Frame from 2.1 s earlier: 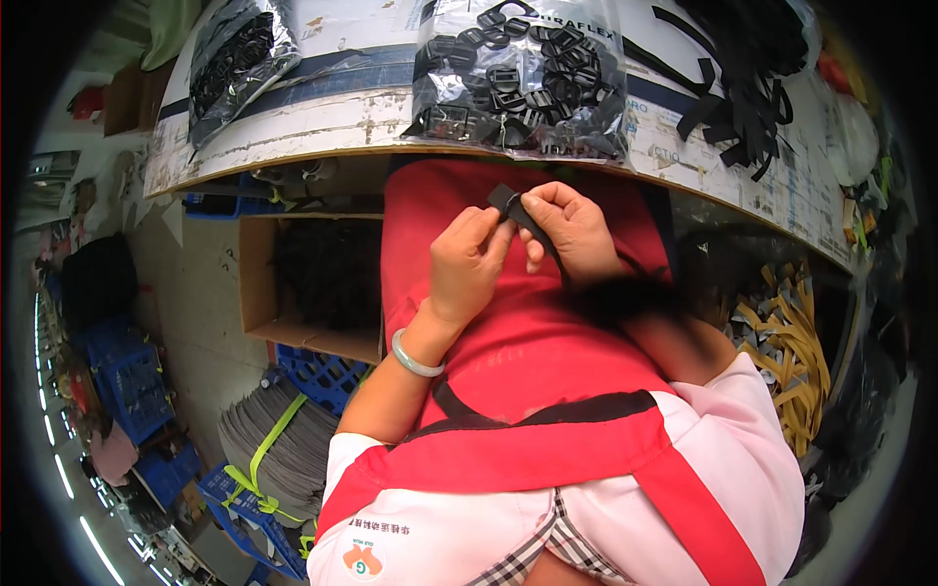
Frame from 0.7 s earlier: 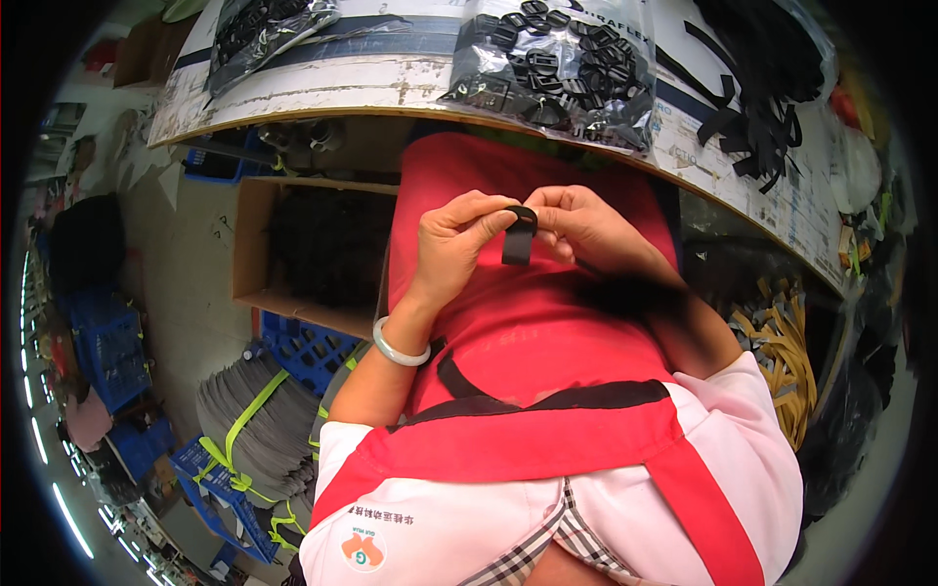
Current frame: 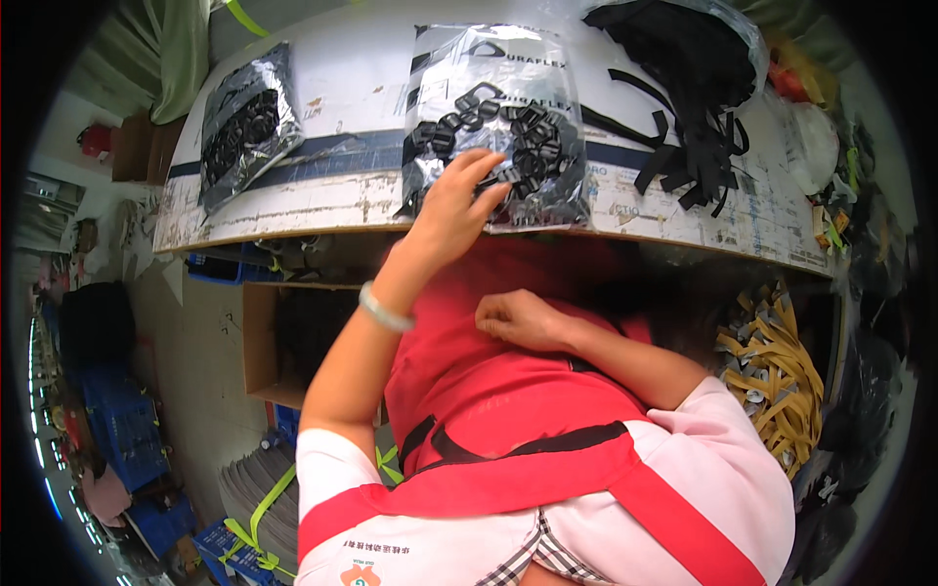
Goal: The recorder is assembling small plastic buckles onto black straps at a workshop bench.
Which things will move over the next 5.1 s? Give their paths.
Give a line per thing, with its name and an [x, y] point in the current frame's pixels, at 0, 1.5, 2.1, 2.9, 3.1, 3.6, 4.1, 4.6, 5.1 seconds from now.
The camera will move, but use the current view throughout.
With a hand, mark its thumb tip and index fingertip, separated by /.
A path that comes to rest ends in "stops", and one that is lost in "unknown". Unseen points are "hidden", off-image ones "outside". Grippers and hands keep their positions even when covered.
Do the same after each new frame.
handful of black plastic buckles: hidden [497, 263] [472, 334] [479, 341] [479, 342] [483, 335] [483, 336] [467, 311] [468, 310]
black webbing strap: hidden hidden hidden [659, 168] [644, 171] [635, 175] [627, 193] [539, 326] [532, 321]
black plastic buckle: hidden hidden [483, 349] [502, 315] [505, 316] [509, 310] [508, 312] [504, 293] [500, 282]
left hand: [503, 189]/[500, 161] [527, 263]/[529, 230] [467, 289]/[485, 297] [495, 312]/[497, 327] [497, 312]/[499, 321] [504, 309]/[504, 313] [503, 311]/[504, 313] [502, 305]/[502, 301] [495, 299]/[492, 293]
right hand: [482, 327]/[482, 324] [530, 240]/[531, 254] [503, 353]/[494, 346] [643, 193]/[641, 178] [626, 225]/[628, 198] [626, 245]/[623, 208] [624, 245]/[618, 229] [535, 306]/[532, 308] [519, 284]/[514, 282]

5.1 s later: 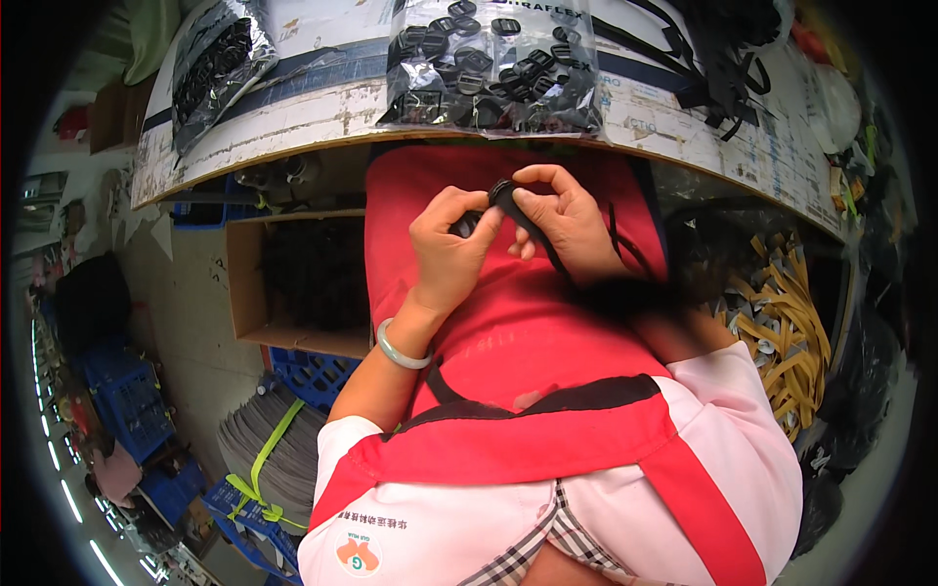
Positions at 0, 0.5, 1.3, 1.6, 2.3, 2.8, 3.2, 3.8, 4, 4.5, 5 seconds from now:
handful of black plastic buckles: [465, 224] [463, 250] [464, 240] [457, 244] [439, 260] [427, 271] [450, 272] [471, 247] [455, 249] [465, 245] [454, 236]
black webbing strap: [539, 237] [522, 248] [511, 239] [507, 245] [350, 253] hidden hidden hidden hidden hidden hidden
black plastic buckle: [501, 192] [487, 203] [497, 212] [496, 217] [293, 291] hidden hidden hidden hidden hidden hidden
black webbing strap: [652, 12] [652, 12] [652, 12] [652, 12] [652, 12] [652, 12] [652, 12] [630, 4] [627, 6] [623, 3] [500, 184]
black plastic buckle: hidden hidden hidden hidden hidden [438, 254] [478, 235] [494, 214] [470, 217] [487, 210] [467, 170]
left hand: [495, 212]/[492, 204] [475, 207]/[489, 200] [489, 222]/[492, 211] [490, 233]/[490, 217] [286, 314]/[280, 302] [418, 229]/[429, 232] [467, 241]/[475, 253] [474, 210]/[487, 225] [461, 211]/[473, 218] [479, 207]/[485, 218] [468, 187]/[473, 178]
right hand: [525, 194]/[517, 193] [504, 213]/[499, 203] [516, 225]/[519, 202] [510, 230]/[512, 211] [471, 206]/[471, 217] [440, 253]/[449, 264] [517, 183]/[516, 186] [633, 3]/outside outside [613, 0]/outside [494, 159]/[503, 179]

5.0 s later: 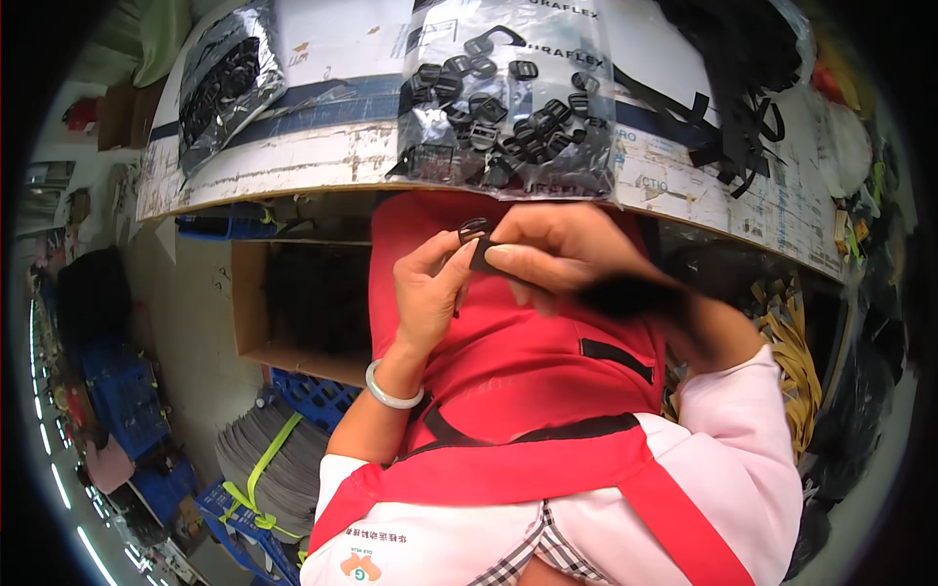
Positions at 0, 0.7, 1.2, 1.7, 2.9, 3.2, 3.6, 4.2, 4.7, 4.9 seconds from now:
handful of black plastic buckles: [458, 293] [442, 280] [447, 282] [433, 301] [442, 348] [434, 326] [446, 326] [449, 331] [453, 343] [453, 330]
black webbing strap: [506, 267] [527, 285] [496, 267] [485, 300] hidden hidden hidden hidden hidden hidden
black plastic buckle: [473, 231] [485, 250] [475, 242] [482, 282] hidden hidden hidden hidden hidden hidden
black webbing strap: hidden hidden hidden hidden hidden hidden [703, 120] [711, 97] [599, 185] [493, 300]
black plastic buckle: hidden hidden hidden hidden hidden [461, 287] [457, 270] [453, 282] [468, 259] [479, 261]
left hand: [473, 251]/[479, 239] [473, 266]/[472, 245] [468, 247]/[477, 240] [469, 293]/[473, 277] [462, 315]/[481, 287] [431, 272]/[459, 289] [446, 279]/[461, 281] [450, 285]/[469, 281] [464, 270]/[474, 291] [476, 279]/[486, 268]
right hand: [501, 245]/[509, 261] [502, 234]/[489, 239] [505, 259]/[501, 246] [488, 266]/[484, 281] [461, 327]/[450, 319] [470, 277]/[467, 282] [496, 252]/[499, 248] [708, 101]/[710, 103] [635, 202]/[623, 195] [510, 284]/[506, 289]

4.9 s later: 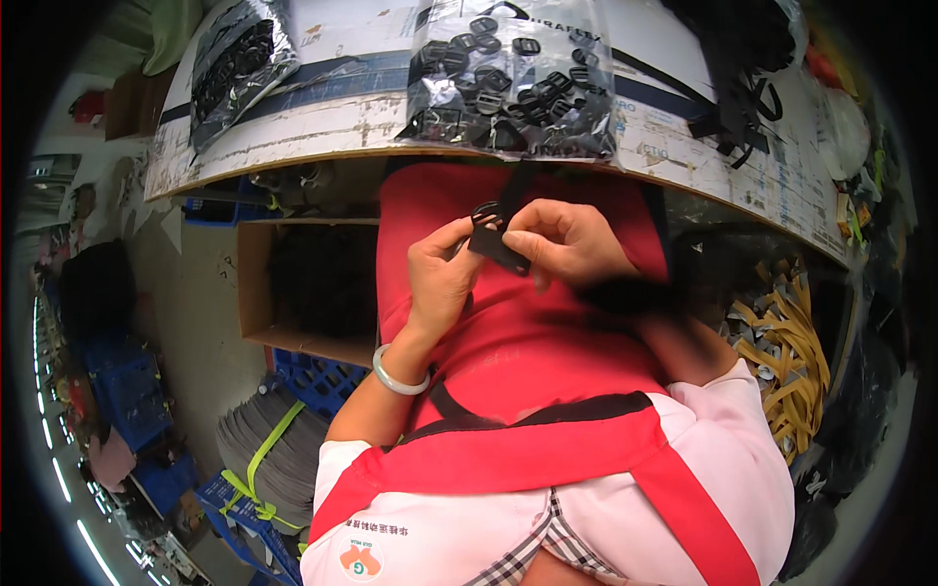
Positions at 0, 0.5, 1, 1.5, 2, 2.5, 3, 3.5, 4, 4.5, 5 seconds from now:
handful of black plastic buckles: [461, 287] [462, 255] [462, 257] [454, 255] [446, 254] [430, 271] [413, 289] [454, 263] [475, 255] [457, 247] [436, 239]
black webbing strap: [503, 242] [502, 252] [505, 250] [489, 222] [497, 256] [400, 264] hidden hidden hidden hidden hidden
black webbing strap: [655, 75] [655, 75] [655, 75] [655, 75] [655, 75] [655, 75] [655, 75] [655, 75] [660, 75] [534, 236] [528, 253]
black plastic buckle: hidden hidden hidden hidden hidden hidden hidden [492, 272] [510, 251] [479, 193] [474, 201]
left hand: [485, 235]/[494, 225] [491, 239]/[490, 227] [486, 234]/[485, 217] [475, 236]/[482, 231] [478, 234]/[482, 225] [325, 289]/[326, 281] [386, 226]/[399, 213] [484, 270]/[489, 261] [502, 249]/[506, 252] [474, 208]/[477, 206] [472, 219]/[466, 211]
right hand: [519, 235]/[515, 242] [512, 221]/[511, 230] [512, 218]/[503, 227] [500, 232]/[495, 231] [503, 243]/[516, 259] [487, 212]/[489, 224] [429, 295]/[441, 306] [501, 250]/[499, 260] [610, 56]/[616, 52] [516, 202]/[521, 208] [505, 209]/[500, 226]

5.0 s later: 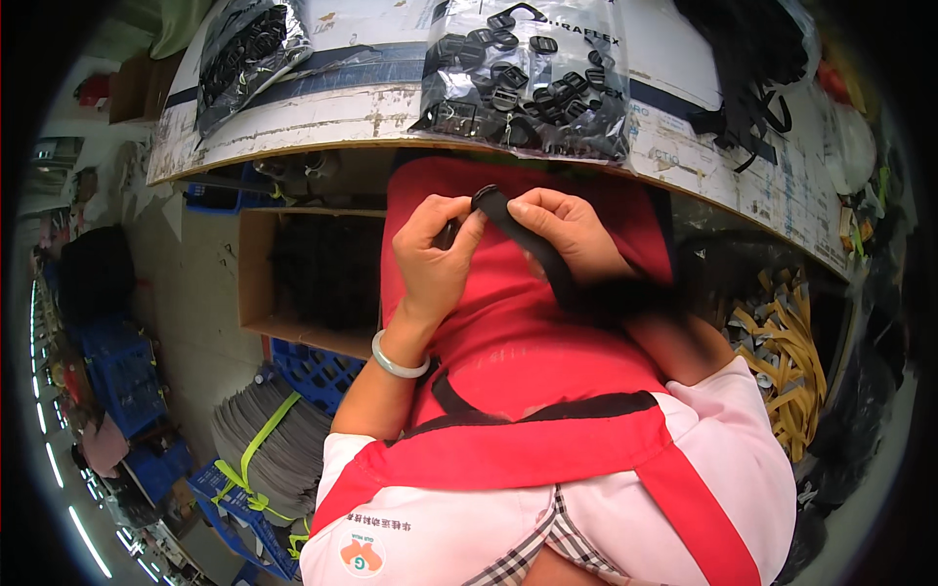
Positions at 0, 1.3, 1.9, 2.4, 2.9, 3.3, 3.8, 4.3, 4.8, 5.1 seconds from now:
handful of black plastic buckles: [446, 234] [445, 246] hidden hidden hidden [487, 253] [488, 251] [499, 250] hidden hidden
black webbing strap: [539, 252] [516, 256] hidden hidden hidden hidden hidden hidden hidden hidden
black plastic buckle: [487, 198] [489, 223] hidden hidden hidden hidden hidden hidden hidden hidden
black webbing strap: hidden hidden hidden hidden hidden [762, 158] [766, 156] [745, 235] [585, 266] [573, 254]
black plastic buckle: hidden hidden hidden [470, 275] [494, 241] [513, 213] [509, 227] [520, 203] [529, 216] [535, 212]
left hand: [483, 216]/[478, 207] [481, 229]/[485, 218] [321, 303]/[296, 267] [504, 300]/[504, 237] [510, 258]/[500, 213] [505, 218]/[509, 202] [502, 224]/[504, 218] [513, 211]/[522, 219] [528, 231]/[536, 226] [529, 232]/[534, 212]
right hand: [518, 207]/[512, 224] [506, 224]/[514, 242] [470, 262]/[465, 259] [478, 279]/[483, 265] [497, 255]/[496, 252] [523, 232]/[517, 223] [753, 168]/[756, 173] [720, 190]/[716, 176] [570, 253]/[561, 259] [555, 218]/[546, 234]

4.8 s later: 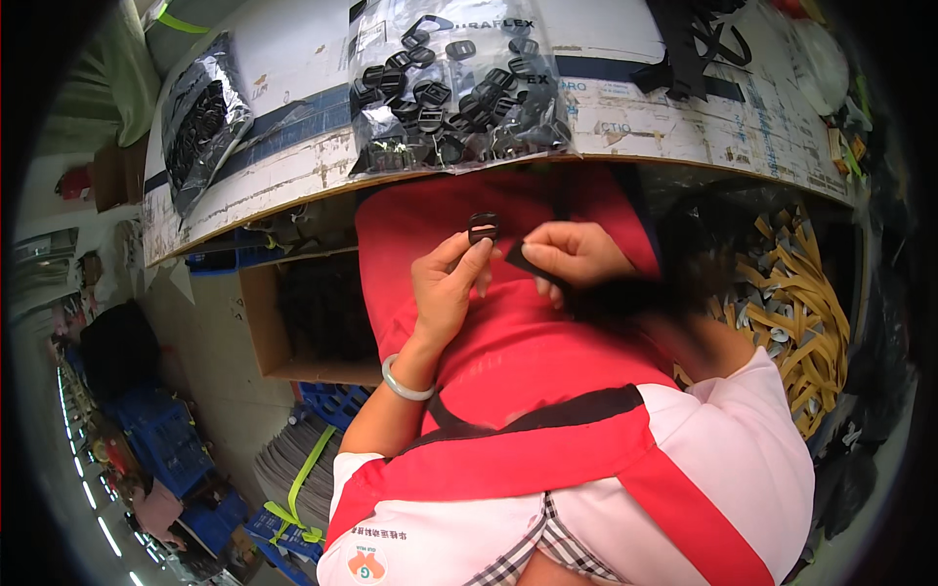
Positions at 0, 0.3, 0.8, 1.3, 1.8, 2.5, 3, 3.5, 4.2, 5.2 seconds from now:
handful of black plastic buckles: hidden hidden hidden hidden hidden hidden [403, 306] [408, 318] [426, 297] hidden
black webbing strap: [539, 270] [524, 260] [510, 256] [476, 251] [479, 249] hidden hidden hidden hidden hidden
black webbing strap: [652, 78] [652, 78] [652, 78] [652, 78] [652, 78] [651, 81] [455, 267] [453, 297] [490, 272] [467, 278]
black plastic buckle: hidden hidden hidden hidden hidden hidden [405, 270] [411, 287] [426, 252] [440, 269]
left hand: [484, 243]/[493, 235] [486, 244]/[486, 223] [473, 241]/[475, 223] [459, 232]/[471, 225] [466, 251]/[472, 240] [315, 306]/[311, 292] [387, 260]/[412, 258] [397, 275]/[419, 267] [418, 255]/[435, 253] [423, 276]/[431, 267]
right hand: [527, 257]/[523, 264] [503, 227]/[500, 243] [501, 209]/[490, 221] [495, 246]/[490, 236] [491, 227]/[489, 235] [655, 68]/[651, 58] [448, 248]/[452, 249] [424, 274]/[439, 290] [430, 245]/[430, 247] [440, 242]/[447, 255]

